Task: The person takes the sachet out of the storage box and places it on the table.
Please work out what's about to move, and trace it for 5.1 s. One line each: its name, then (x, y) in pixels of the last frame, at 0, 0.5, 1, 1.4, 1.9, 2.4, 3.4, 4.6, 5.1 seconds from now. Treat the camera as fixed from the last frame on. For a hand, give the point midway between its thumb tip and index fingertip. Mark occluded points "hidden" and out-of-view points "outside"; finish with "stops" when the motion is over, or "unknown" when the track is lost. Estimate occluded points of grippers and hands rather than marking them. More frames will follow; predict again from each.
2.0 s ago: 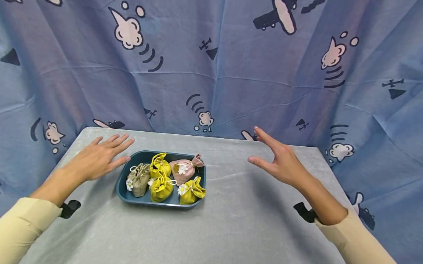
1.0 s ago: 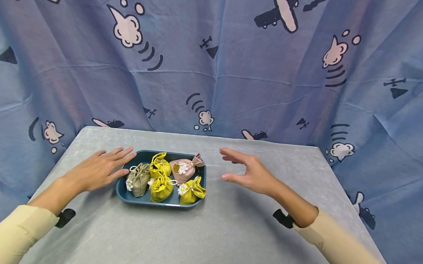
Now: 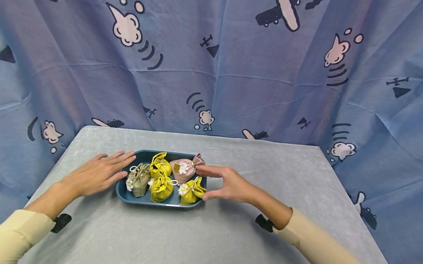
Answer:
yellow sachet: (190, 193) (190, 193) (189, 192) (188, 193) (188, 193) (188, 190) (219, 164) (247, 158) (246, 160)
right hand: (206, 182) (202, 184) (199, 184) (198, 183) (197, 183) (198, 178) (230, 150) (259, 147) (254, 147)

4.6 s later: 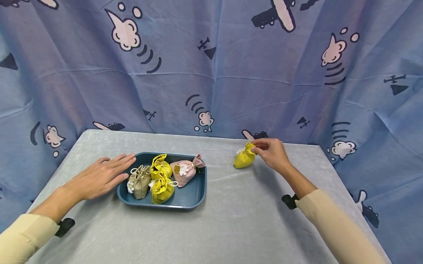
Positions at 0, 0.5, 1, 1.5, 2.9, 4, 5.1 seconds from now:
pink sachet: (184, 172) (184, 172) (184, 172) (184, 172) (183, 171) (183, 172) (198, 163)
right hand: (258, 147) (253, 147) (231, 147) (211, 151) (199, 159) (198, 160) (209, 144)

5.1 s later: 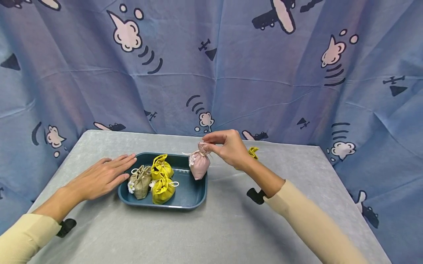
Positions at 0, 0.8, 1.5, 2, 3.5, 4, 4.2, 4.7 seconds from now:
pink sachet: (199, 164) (216, 154) (225, 159) stops
right hand: (210, 144) (227, 135) (235, 144) (235, 143) (180, 171) (170, 177) (166, 180) (162, 186)

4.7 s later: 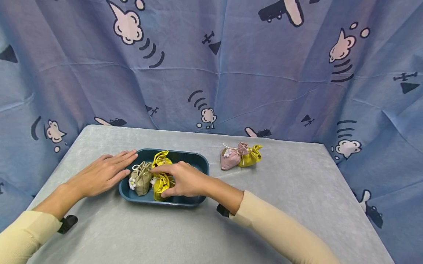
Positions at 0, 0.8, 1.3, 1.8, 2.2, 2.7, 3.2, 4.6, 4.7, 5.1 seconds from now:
yellow sachet: (161, 188) (163, 189) (165, 189) (173, 178) (187, 168) (209, 161) (223, 163) (220, 174) stops
right hand: (163, 183) (164, 181) (166, 179) (176, 167) (191, 155) (213, 148) (227, 150) (225, 163) stops

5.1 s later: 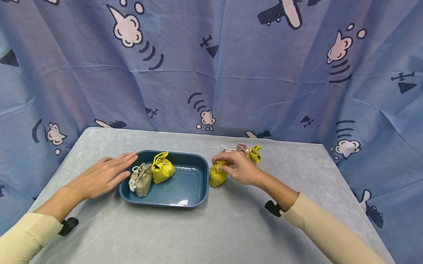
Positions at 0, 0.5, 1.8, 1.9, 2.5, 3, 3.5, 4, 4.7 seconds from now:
right hand: (222, 165) (220, 160) (185, 158) (184, 158) (172, 159) (166, 161) (159, 165) (161, 166) (164, 162)

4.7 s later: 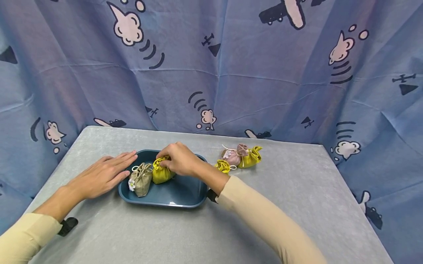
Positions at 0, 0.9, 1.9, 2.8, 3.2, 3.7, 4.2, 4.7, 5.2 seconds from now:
yellow sachet: (162, 172) (178, 161) (222, 149) (247, 156) (246, 165) (241, 174) stops
right hand: (165, 162) (183, 148) (232, 132) (259, 140) (257, 151) (251, 161) (249, 163) (237, 155) (203, 149)

